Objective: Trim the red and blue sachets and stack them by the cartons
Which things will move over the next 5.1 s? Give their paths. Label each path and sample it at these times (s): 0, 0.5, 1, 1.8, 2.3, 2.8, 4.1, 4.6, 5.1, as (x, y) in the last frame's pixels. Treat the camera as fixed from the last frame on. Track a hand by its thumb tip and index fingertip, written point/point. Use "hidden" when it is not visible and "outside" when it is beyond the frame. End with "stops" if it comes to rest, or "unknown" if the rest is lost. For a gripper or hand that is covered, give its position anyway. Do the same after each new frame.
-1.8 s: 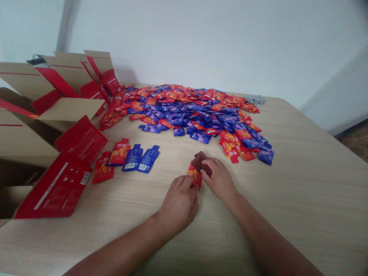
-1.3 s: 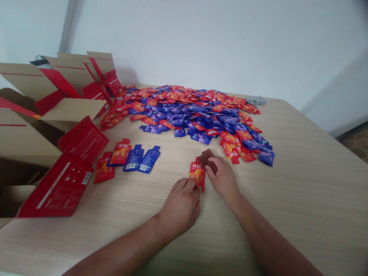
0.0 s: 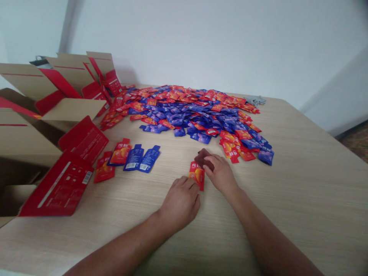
brown cloth: (204, 159) (208, 157) (210, 157) (210, 156) (210, 156) (215, 156) (198, 173) (201, 166) (208, 160)
red sachet: (196, 175) (198, 171) (162, 156) (145, 157) stops
blue sachet: (201, 137) (201, 137) (201, 137) (201, 137) (203, 137) (197, 149) (197, 183) (200, 181) (202, 177)
left hand: (198, 196)/(200, 193) (203, 189)/(205, 174) (166, 168)/(169, 157) (166, 166)/(170, 154) (200, 149)/(200, 137) (204, 166)/(199, 152) (197, 187)/(196, 182) stops
right hand: (206, 166)/(204, 161) (209, 163)/(208, 158) (211, 162)/(210, 157) (211, 162)/(211, 156) (211, 162)/(210, 156) (214, 161)/(215, 155) (204, 181)/(199, 173) (204, 174)/(201, 168) (210, 166)/(208, 161)

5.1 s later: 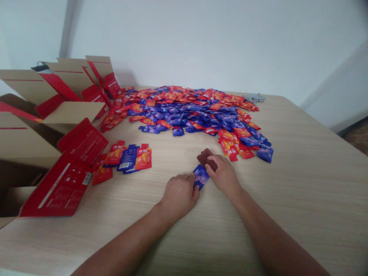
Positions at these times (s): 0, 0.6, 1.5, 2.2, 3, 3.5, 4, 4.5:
brown cloth: (206, 159) (196, 171) (205, 161) (216, 154) (204, 162) (214, 158) (198, 168) (206, 161)
blue sachet: (200, 176) (203, 182) (209, 192) (202, 178) (200, 176) stops
left hand: (197, 187)/(195, 181) (194, 184)/(193, 183) (200, 196)/(211, 183) (195, 185)/(201, 175) (195, 183)/(198, 176) (193, 183)/(198, 175) (195, 182)/(195, 180) (194, 183)/(197, 176)
right hand: (208, 165)/(207, 159) (200, 179)/(195, 172) (207, 167)/(205, 161) (216, 161)/(216, 155) (206, 169)/(203, 163) (215, 163)/(214, 157) (201, 176)/(197, 169) (209, 168)/(206, 162)

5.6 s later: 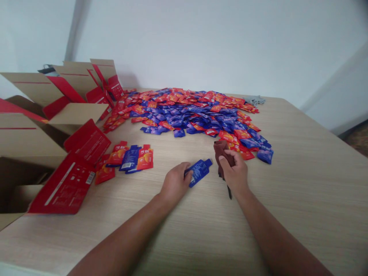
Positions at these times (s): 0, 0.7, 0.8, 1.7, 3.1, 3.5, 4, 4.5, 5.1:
brown cloth: (223, 156) (202, 164) (204, 162) (197, 168) (215, 156) (199, 167) (206, 161) (209, 158) (202, 163)
blue sachet: (198, 171) (196, 176) (197, 175) (196, 180) (198, 179) (197, 192) (199, 178) (200, 176) (199, 179)
left hand: (191, 172)/(193, 168) (193, 179)/(194, 175) (193, 179)/(195, 175) (194, 179)/(193, 175) (186, 179)/(196, 175) (197, 183)/(200, 185) (196, 182)/(199, 185) (197, 185)/(199, 184) (196, 185)/(199, 186)
right hand: (221, 157)/(223, 152) (205, 172)/(202, 166) (207, 170)/(204, 163) (201, 176)/(197, 169) (215, 163)/(215, 156) (203, 175)/(199, 168) (207, 168)/(205, 161) (210, 165)/(209, 159) (205, 171)/(201, 164)

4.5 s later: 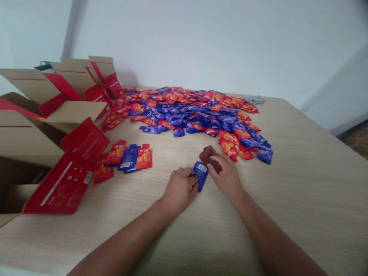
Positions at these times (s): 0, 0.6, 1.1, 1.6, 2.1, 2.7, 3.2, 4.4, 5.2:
brown cloth: (209, 158) (202, 163) (210, 158) (212, 158) (212, 159) (212, 158) (212, 158) (200, 169) (202, 163)
blue sachet: (200, 176) (199, 179) (200, 173) (192, 168) (158, 156) (157, 160) stops
blue sachet: (179, 132) (179, 132) (179, 132) (179, 132) (179, 132) (180, 132) (180, 133) (205, 180) (201, 181)
left hand: (196, 185)/(199, 184) (196, 185)/(198, 186) (201, 187)/(199, 182) (191, 177)/(189, 170) (167, 159)/(162, 153) (193, 146)/(185, 137) (194, 146)/(183, 135) (200, 186)/(204, 190) (195, 186)/(198, 189)
right hand: (210, 165)/(209, 159) (204, 171)/(201, 164) (212, 165)/(210, 159) (213, 165)/(212, 159) (214, 164)/(213, 158) (213, 164)/(213, 157) (213, 164)/(213, 158) (203, 177)/(199, 170) (205, 171)/(202, 166)

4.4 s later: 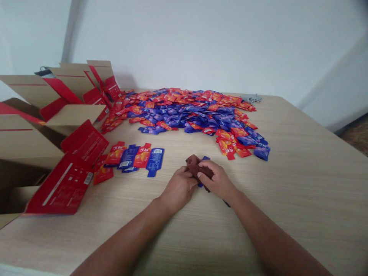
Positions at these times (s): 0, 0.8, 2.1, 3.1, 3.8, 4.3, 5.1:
brown cloth: (197, 167) (200, 162) (200, 159) (205, 154) (198, 169) (206, 159) (219, 153)
blue sachet: (202, 177) (199, 178) (199, 175) (199, 172) (199, 178) (200, 172) (198, 164)
left hand: (198, 184)/(202, 187) (194, 184)/(196, 187) (194, 184)/(194, 188) (194, 184)/(194, 188) (194, 183)/(194, 187) (205, 187)/(198, 180) (191, 172)/(192, 171)
right hand: (201, 174)/(197, 167) (203, 169)/(199, 164) (204, 168)/(200, 163) (208, 161)/(205, 157) (201, 176)/(195, 168) (207, 165)/(204, 156) (215, 156)/(218, 148)

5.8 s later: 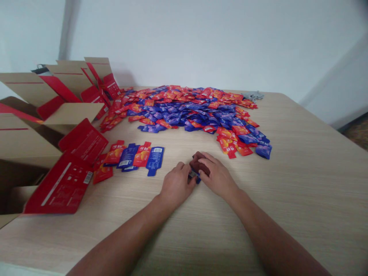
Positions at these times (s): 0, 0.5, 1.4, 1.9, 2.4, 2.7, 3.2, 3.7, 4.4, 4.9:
brown cloth: (199, 164) (200, 160) (200, 159) (202, 159) (196, 163) (200, 161) (204, 160) (201, 161) (209, 157) (213, 155)
blue sachet: (195, 176) (196, 173) (196, 172) (197, 170) (197, 175) (196, 173) (197, 170) (196, 173) (201, 166) (169, 151)
left hand: (194, 177)/(191, 174) (194, 177)/(195, 180) (194, 177)/(194, 180) (194, 177)/(193, 181) (193, 177)/(194, 180) (194, 177)/(194, 180) (194, 177)/(193, 180) (194, 177)/(194, 180) (198, 184)/(207, 176) (173, 164)/(175, 160)
right hand: (202, 172)/(197, 162) (204, 168)/(197, 158) (204, 167)/(198, 156) (205, 167)/(200, 156) (201, 174)/(193, 165) (204, 170)/(198, 160) (207, 167)/(202, 158) (204, 169)/(199, 159) (211, 163)/(207, 155) (215, 161)/(212, 152)

